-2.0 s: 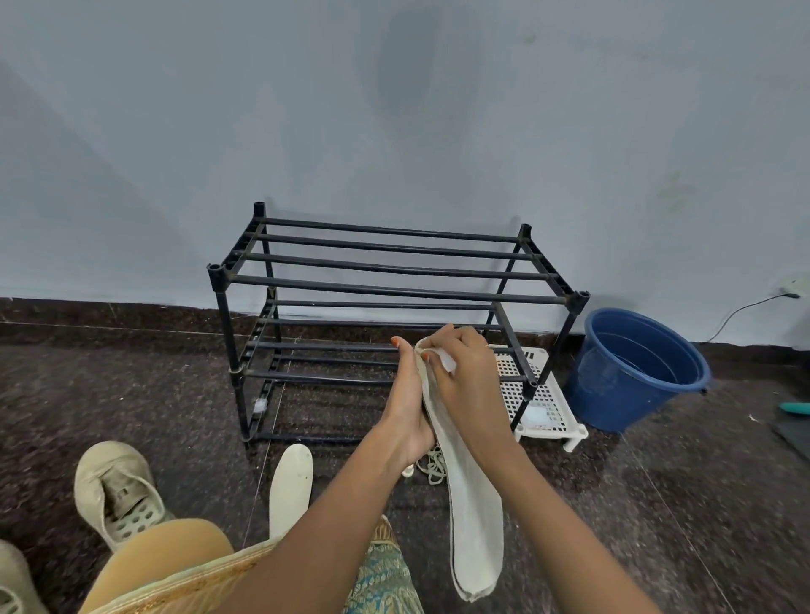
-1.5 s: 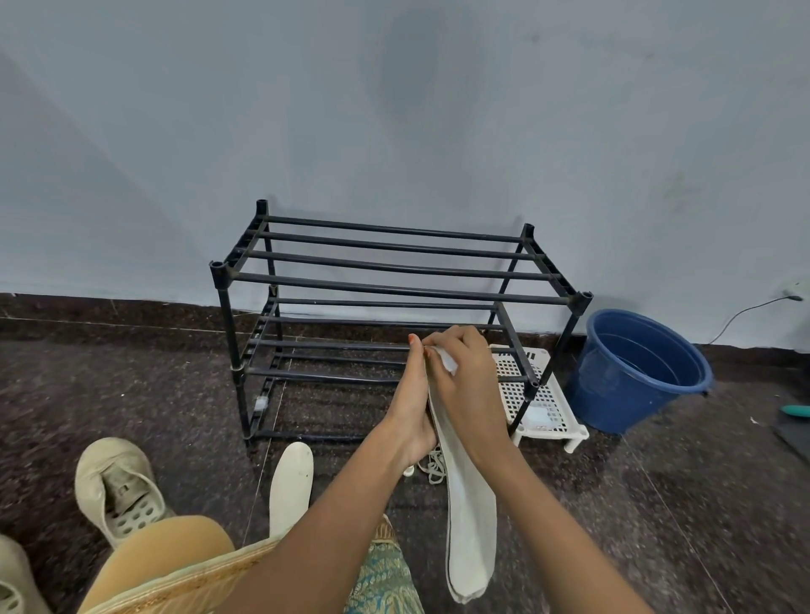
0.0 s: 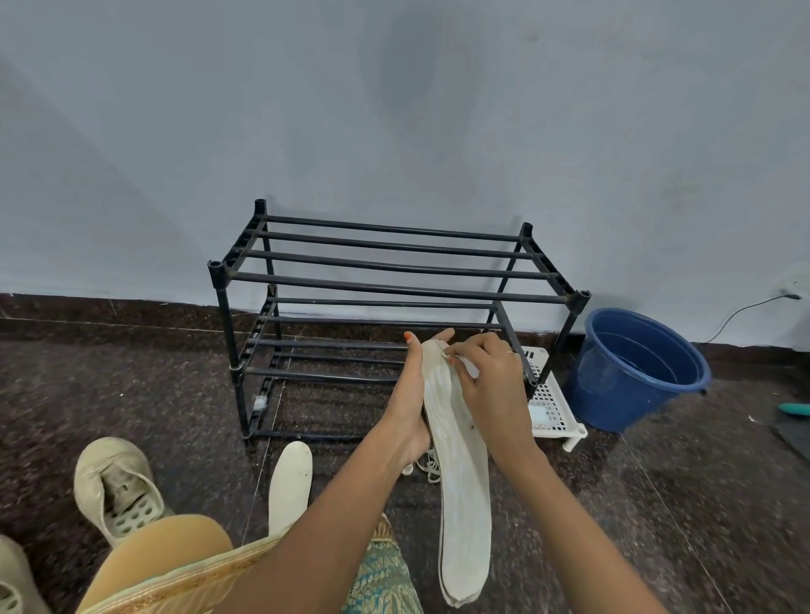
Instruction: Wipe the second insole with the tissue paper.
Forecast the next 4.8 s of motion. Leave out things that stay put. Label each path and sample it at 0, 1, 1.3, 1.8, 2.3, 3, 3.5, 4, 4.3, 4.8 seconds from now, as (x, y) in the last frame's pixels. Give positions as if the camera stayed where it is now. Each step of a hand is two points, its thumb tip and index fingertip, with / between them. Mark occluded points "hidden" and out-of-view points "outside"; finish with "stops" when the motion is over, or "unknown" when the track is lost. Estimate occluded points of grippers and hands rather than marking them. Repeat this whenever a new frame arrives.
small white tissue paper: (470, 367) (461, 366) (453, 369) (446, 376) (441, 377) (442, 372) (440, 390) (438, 385) (439, 394) (439, 386)
left hand: (408, 332)/(454, 331) (396, 330)/(448, 326) (398, 331)/(448, 328) (399, 331)/(451, 330) (402, 335)/(450, 330) (413, 337)/(455, 335) (399, 336)/(439, 328) (405, 340)/(440, 329) (399, 338)/(436, 327) (400, 335)/(443, 330)
right hand: (454, 362)/(447, 350) (448, 356)/(440, 347) (438, 360)/(426, 350) (428, 364)/(417, 357) (420, 363)/(407, 354) (423, 364)/(407, 363) (417, 383)/(404, 381) (416, 377)/(401, 374) (417, 387)/(403, 381) (419, 378)/(406, 372)

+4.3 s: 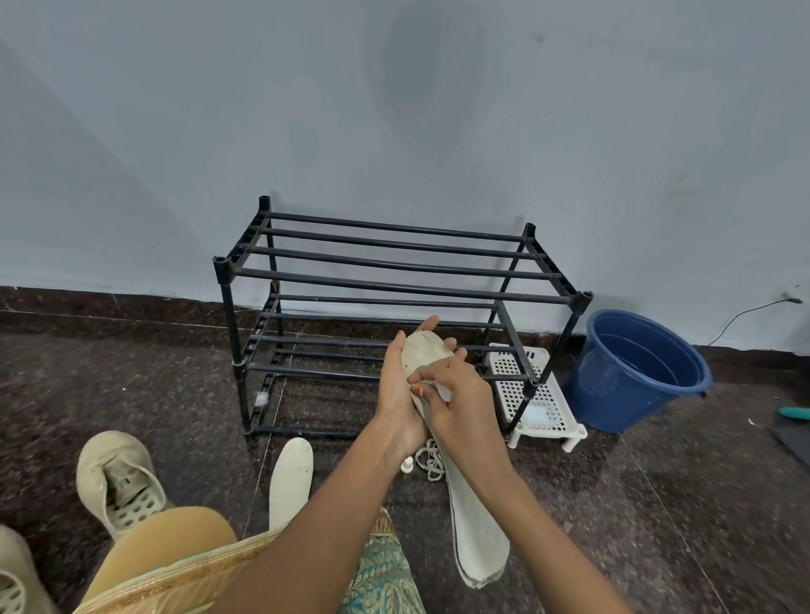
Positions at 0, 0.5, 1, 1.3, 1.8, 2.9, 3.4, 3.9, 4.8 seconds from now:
off-white shoe insole: (452, 466) (457, 469) (459, 468) (460, 468) (459, 468) (463, 463) (467, 463) stops
small white tissue paper: (442, 391) (442, 384) (439, 362) (443, 382) (438, 352) (455, 352) (458, 370) (473, 360) (476, 378)
left hand: (403, 336)/(440, 326) (403, 333)/(447, 328) (414, 335)/(453, 326) (408, 335)/(450, 327) (419, 330)/(462, 338) (426, 328)/(466, 336) (406, 329)/(449, 322) (413, 332)/(455, 326) (402, 333)/(451, 331)
right hand: (420, 384)/(406, 378) (422, 376)/(409, 369) (425, 351)/(411, 342) (422, 372)/(406, 367) (424, 340)/(411, 338) (440, 342)/(437, 332) (442, 361)/(433, 354) (453, 355)/(445, 347) (461, 372)/(451, 365)

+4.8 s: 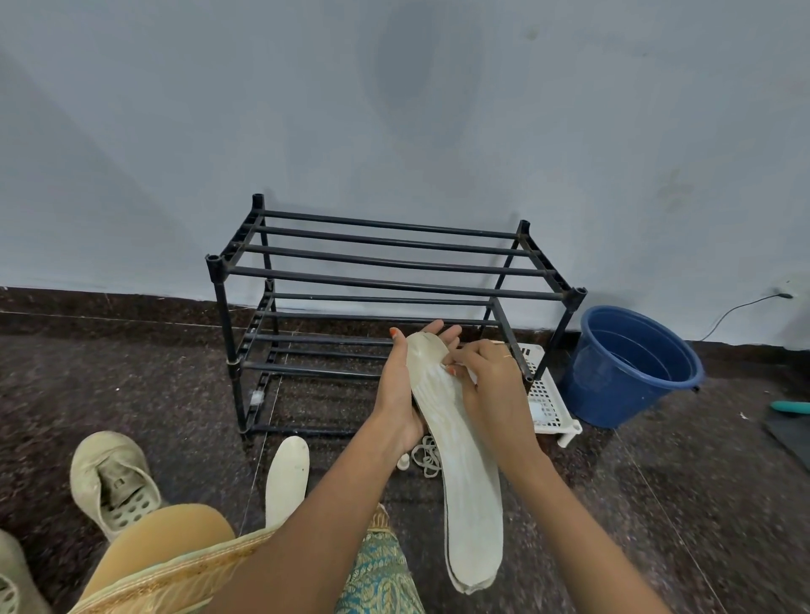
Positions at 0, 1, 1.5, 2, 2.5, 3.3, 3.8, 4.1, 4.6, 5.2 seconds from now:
off-white shoe insole: (463, 453) (461, 455) (455, 455) (457, 454) (459, 452) (446, 458) (448, 456) (440, 454) (458, 448) (445, 450)
small white tissue paper: (471, 375) (459, 370) (451, 375) (454, 374) (461, 368) (440, 382) (445, 376) (437, 385) (456, 371) (446, 383)
left hand: (396, 331)/(446, 328) (395, 329)/(447, 325) (397, 329)/(448, 325) (398, 327)/(448, 323) (395, 328)/(445, 321) (392, 326)/(439, 323) (391, 327)/(440, 319) (382, 323)/(433, 317) stops
right hand: (455, 369)/(445, 362) (446, 361)/(434, 355) (434, 369)/(422, 363) (436, 367)/(423, 360) (445, 361)/(434, 354) (417, 376)/(400, 371) (425, 369)/(412, 365) (412, 380)/(399, 376) (437, 365)/(426, 360) (426, 379)/(415, 373)

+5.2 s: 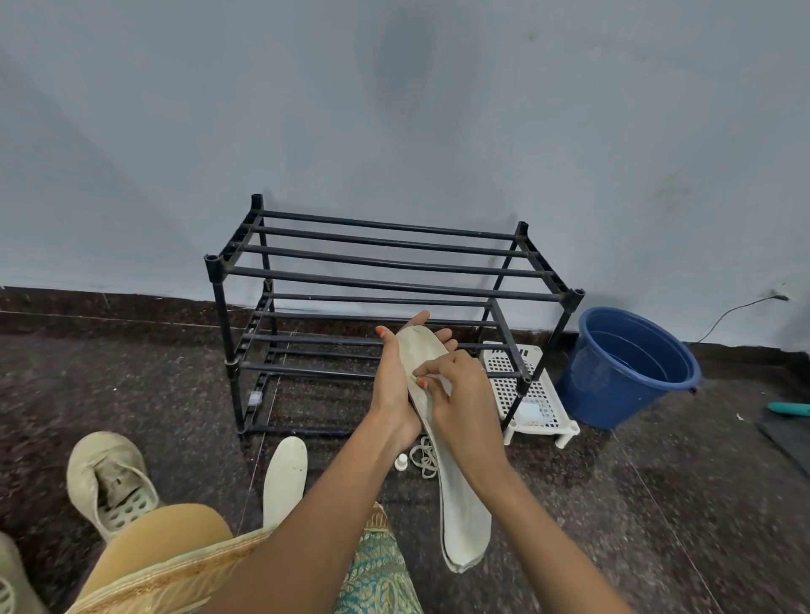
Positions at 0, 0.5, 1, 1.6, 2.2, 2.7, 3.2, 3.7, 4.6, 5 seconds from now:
off-white shoe insole: (443, 451) (446, 450) (459, 444) (447, 445) (463, 444) (465, 442) (468, 445) (442, 421) stops
small white tissue paper: (444, 384) (447, 385) (460, 371) (446, 385) (464, 361) (470, 363) (484, 371) (478, 356) (469, 364) (471, 364)
left hand: (382, 325)/(433, 317) (382, 325)/(432, 318) (387, 327)/(438, 318) (383, 327)/(434, 318) (395, 328)/(443, 324) (397, 329)/(451, 337) (387, 330)/(441, 337) (395, 318)/(457, 334) (377, 317)/(451, 331) (382, 318)/(451, 329)
right hand: (425, 379)/(413, 374) (427, 379)/(415, 373) (443, 363)/(436, 356) (425, 379)/(414, 373) (445, 351)/(438, 344) (448, 356)/(441, 350) (462, 366)/(449, 360) (451, 346)/(447, 340) (450, 358)/(438, 351) (450, 354)/(439, 346)

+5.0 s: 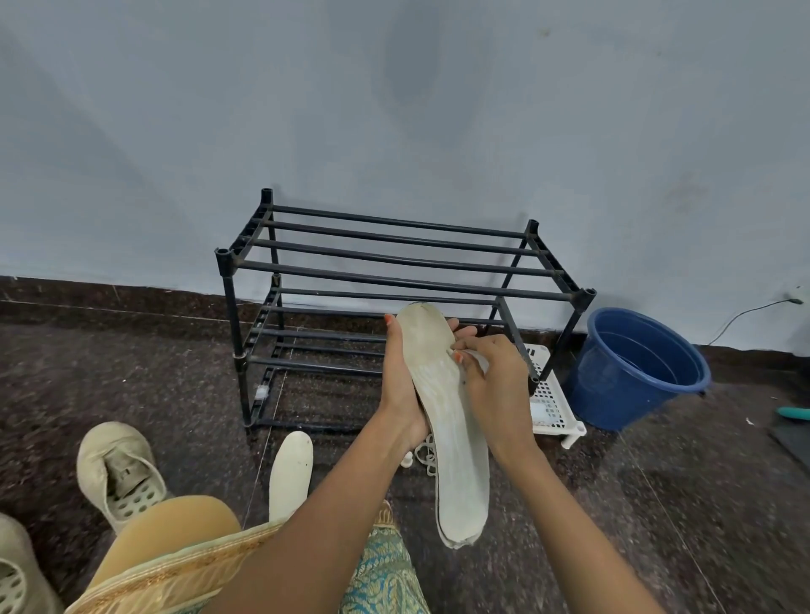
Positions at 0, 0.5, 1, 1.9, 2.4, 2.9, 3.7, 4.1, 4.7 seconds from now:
off-white shoe insole: (452, 418) (442, 420) (443, 421) (432, 426) stops
small white tissue paper: (481, 362) (458, 370) (460, 369) (441, 373) (441, 360) (449, 381) (447, 387) (444, 383) (446, 376)
right hand: (460, 351)/(449, 343) (439, 363)/(428, 355) (442, 361)/(432, 353) (420, 368)/(408, 359) (416, 355)/(401, 349) (419, 376)/(405, 372) (414, 383)/(403, 382) (415, 380)/(404, 377) (420, 371)/(410, 370)

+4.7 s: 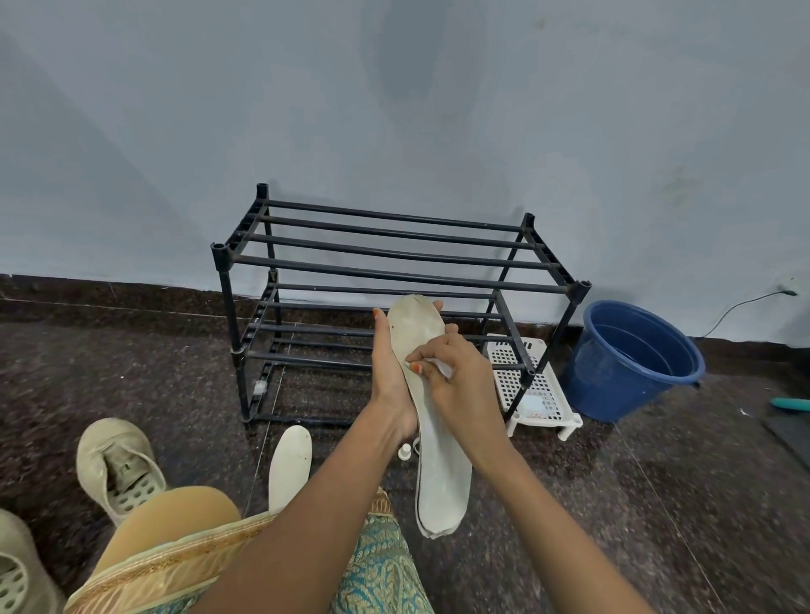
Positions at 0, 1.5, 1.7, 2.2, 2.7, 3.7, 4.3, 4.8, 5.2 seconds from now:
off-white shoe insole: (430, 415) (426, 420) (421, 417) (427, 417) (433, 414) (428, 411) (439, 408) (436, 404) (437, 380)
small white tissue paper: (442, 367) (439, 379) (441, 394) (443, 372) (454, 365) (454, 383) (474, 369) (476, 378) (476, 356)
right hand: (416, 363)/(406, 362) (414, 375)/(402, 372) (412, 388)/(402, 386) (418, 368)/(409, 366) (432, 359)/(422, 354) (433, 374)/(423, 369) (451, 361)/(442, 354) (447, 368)/(441, 363) (449, 346)/(443, 339)

